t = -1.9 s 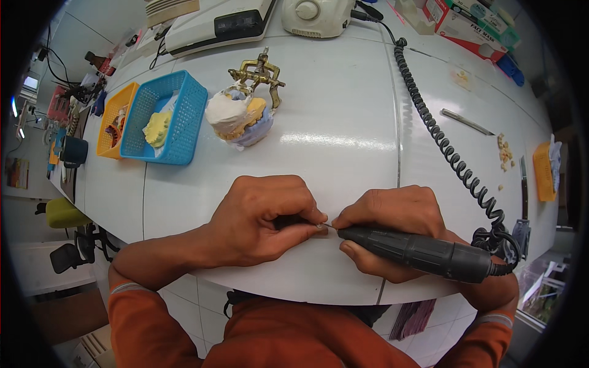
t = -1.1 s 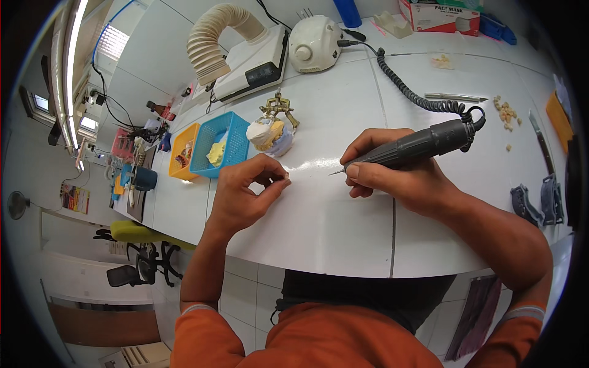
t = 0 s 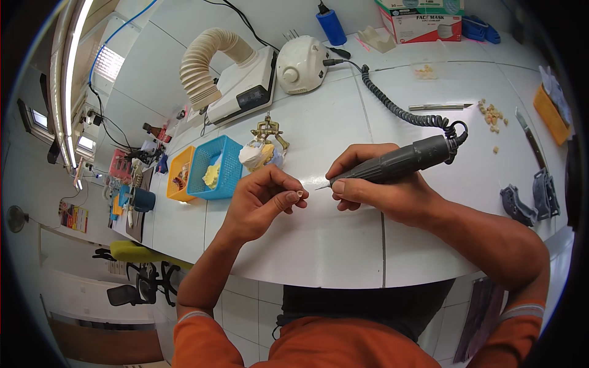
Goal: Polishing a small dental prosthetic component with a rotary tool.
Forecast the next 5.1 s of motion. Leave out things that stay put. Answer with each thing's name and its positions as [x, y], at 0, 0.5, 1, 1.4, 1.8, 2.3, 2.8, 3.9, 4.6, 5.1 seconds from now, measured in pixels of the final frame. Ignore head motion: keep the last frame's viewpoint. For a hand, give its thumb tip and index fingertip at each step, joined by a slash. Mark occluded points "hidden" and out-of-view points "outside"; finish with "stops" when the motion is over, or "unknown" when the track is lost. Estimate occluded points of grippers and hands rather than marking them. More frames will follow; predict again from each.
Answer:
dark gray rotary handpiece with coiled cord: [396, 165] [401, 168] [394, 168] [393, 165] [391, 165] [401, 185] [403, 191] stops
small ivory dental crown: [300, 194] [308, 190] [315, 197] [315, 196] [316, 199] [320, 211] [325, 221] [320, 220] [323, 217] [321, 210]
left hand: [296, 195]/[294, 189] [306, 192]/[297, 187] [310, 205]/[316, 187] [311, 205]/[317, 187] [315, 207]/[317, 192] [314, 219]/[316, 205] [322, 226]/[319, 217] [323, 228]/[311, 221] [323, 227]/[314, 219] [319, 219]/[319, 209]
right hand: [336, 188]/[334, 182] [345, 181]/[339, 171] [351, 180]/[339, 178] [350, 179]/[337, 177] [350, 180]/[336, 179] [348, 206]/[344, 197] [347, 213]/[351, 205] [344, 215]/[343, 204] stops

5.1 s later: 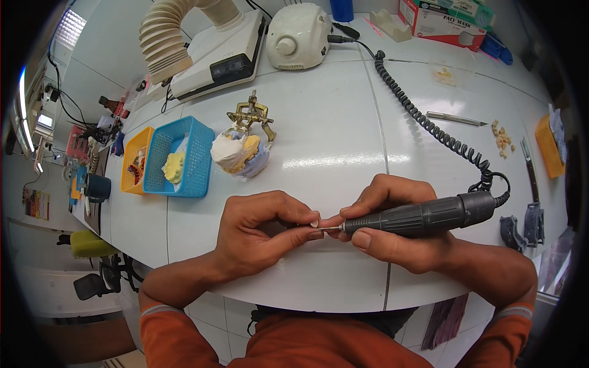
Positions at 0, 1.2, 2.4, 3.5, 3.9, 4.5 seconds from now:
dark gray rotary handpiece with coiled cord: [421, 217] [419, 223] [417, 226] [416, 226] [415, 229] [417, 230]

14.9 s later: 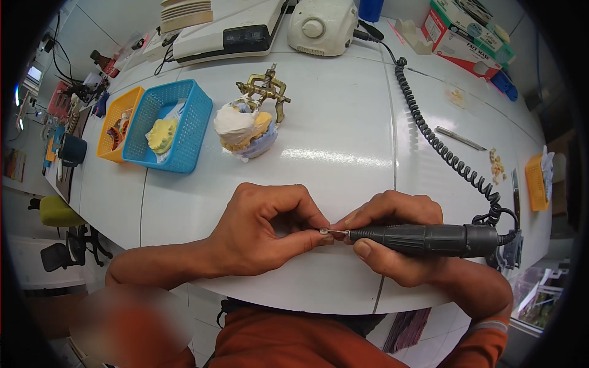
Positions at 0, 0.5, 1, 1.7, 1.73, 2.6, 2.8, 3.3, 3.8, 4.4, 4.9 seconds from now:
dark gray rotary handpiece with coiled cord: [423, 241] [423, 240] [424, 239] [423, 239] [423, 239] [423, 246] [424, 250] stops

